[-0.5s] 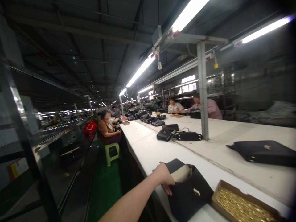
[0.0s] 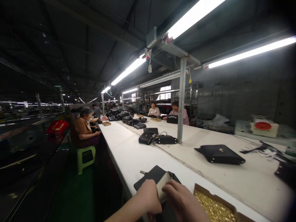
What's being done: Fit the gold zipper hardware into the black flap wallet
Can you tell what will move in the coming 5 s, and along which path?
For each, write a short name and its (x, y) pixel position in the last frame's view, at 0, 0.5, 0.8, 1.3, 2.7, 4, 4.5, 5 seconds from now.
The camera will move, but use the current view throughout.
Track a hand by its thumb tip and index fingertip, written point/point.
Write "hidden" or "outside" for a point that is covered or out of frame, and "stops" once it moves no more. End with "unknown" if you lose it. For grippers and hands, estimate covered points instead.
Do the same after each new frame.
black flap wallet: (158, 185) (157, 184) (156, 185) (160, 184) (171, 208) (174, 207) (173, 203) (173, 203)
left hand: (155, 219)/(159, 213) (151, 209)/(148, 197) (155, 199)/(149, 194) (162, 203)/(156, 197) (155, 211)/(157, 217) (157, 213)/(156, 217) (157, 216)/(155, 217) (156, 211)/(154, 215)
right hand: (170, 202)/(162, 198) (164, 210)/(166, 210) (165, 211)/(164, 208) (176, 208)/(175, 210) (201, 182)/(204, 183) (223, 217)/outside (216, 216)/(216, 220) (205, 205)/(199, 200)

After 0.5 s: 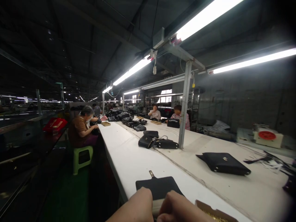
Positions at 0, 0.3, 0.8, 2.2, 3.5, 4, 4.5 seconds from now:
black flap wallet: (158, 195) (158, 195) (162, 195) outside outside (177, 219) (176, 219)
left hand: outside/(148, 210) (157, 213)/(150, 206) (165, 218)/(158, 211) outside outside outside outside
right hand: outside outside outside (207, 195)/(209, 195) outside outside outside/(205, 215)

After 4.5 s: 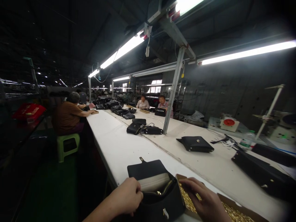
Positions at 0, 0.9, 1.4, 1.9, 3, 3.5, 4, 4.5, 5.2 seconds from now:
black flap wallet: (156, 191) (151, 188) (156, 190) (154, 188) (152, 184) (151, 186) (150, 187) (148, 186) (147, 188)
left hand: (140, 199)/(138, 203) (141, 208)/(141, 214) (146, 221)/(145, 204) (139, 212)/(142, 203) (140, 190)/(140, 199) (140, 191)/(138, 199) (138, 190)/(137, 198) (138, 194)/(139, 200) (140, 204)/(141, 209)
right hand: (184, 189)/(179, 184) (144, 203)/(145, 208) (148, 200)/(149, 208) (154, 205)/(152, 213) (147, 193)/(150, 200) (145, 191)/(147, 201) (143, 191)/(145, 200) (141, 192)/(142, 194) (142, 201)/(142, 199)

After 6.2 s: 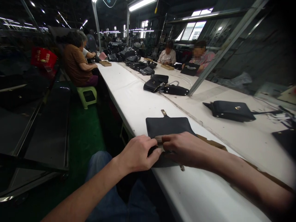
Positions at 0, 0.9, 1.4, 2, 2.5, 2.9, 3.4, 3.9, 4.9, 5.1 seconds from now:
black flap wallet: (169, 138) (175, 138) (177, 139) (175, 142) (170, 144) (168, 144) (173, 144) (176, 143) stops
small gold zipper hardware piece: hidden hidden hidden (157, 148) (154, 149) (155, 149) (157, 150) (158, 149) (159, 155) (159, 156)
left hand: (159, 151)/(154, 154) (158, 156)/(161, 149) (155, 150)/(161, 143) (157, 148)/(155, 146) (154, 150)/(156, 148) (152, 149)/(154, 144) (155, 150)/(156, 148) (156, 149)/(155, 146) (159, 158)/(161, 158) (158, 159)/(160, 158)
right hand: (168, 153)/(166, 155) (175, 154)/(173, 162) (168, 154)/(163, 157) (166, 151)/(160, 153) (164, 150)/(158, 153) (162, 149)/(158, 152) (165, 151)/(160, 154) (164, 150)/(160, 154) (165, 153)/(164, 157) (166, 154)/(165, 158)

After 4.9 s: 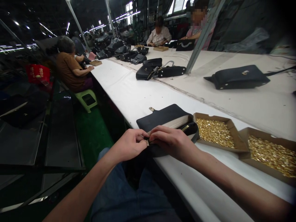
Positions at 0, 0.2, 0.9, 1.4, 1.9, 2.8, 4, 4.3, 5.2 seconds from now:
black flap wallet: (167, 127) (166, 127) (162, 128) (155, 131) (154, 131) (154, 135) (156, 135) (157, 136) (160, 137)
small gold zipper hardware piece: (148, 142) (148, 142) (143, 139) (143, 142) (146, 144) (148, 148) (151, 149) stops
left hand: (148, 144)/(151, 144) (147, 145)/(151, 144) (143, 146)/(147, 144) (141, 147)/(147, 142) (144, 147)/(146, 144) (146, 149)/(145, 150) (148, 154)/(151, 150) (148, 157)/(151, 151) (148, 154)/(150, 150)
right hand: (154, 139)/(153, 142) (155, 139)/(154, 143) (155, 139)/(143, 140) (152, 141)/(147, 146) (154, 144)/(148, 148) (158, 152)/(151, 155) (165, 151)/(153, 151) (166, 152)/(155, 151) (164, 151)/(158, 160)

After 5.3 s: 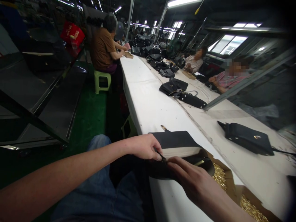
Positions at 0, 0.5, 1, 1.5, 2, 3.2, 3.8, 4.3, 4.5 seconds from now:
left hand: (162, 162)/(162, 160) (164, 164)/(161, 162) (164, 167)/(160, 165) (163, 165)/(160, 164) (158, 163)/(162, 163) (162, 169)/(162, 169) (161, 165)/(164, 167) (162, 165)/(168, 165) (162, 175)/(172, 168)
right hand: (181, 170)/(168, 171) (174, 168)/(169, 165) (177, 173)/(168, 172) (175, 168)/(168, 167) (172, 167)/(168, 167) (176, 169)/(169, 170) (174, 168)/(171, 163) (175, 170)/(172, 165) (177, 172)/(175, 168)

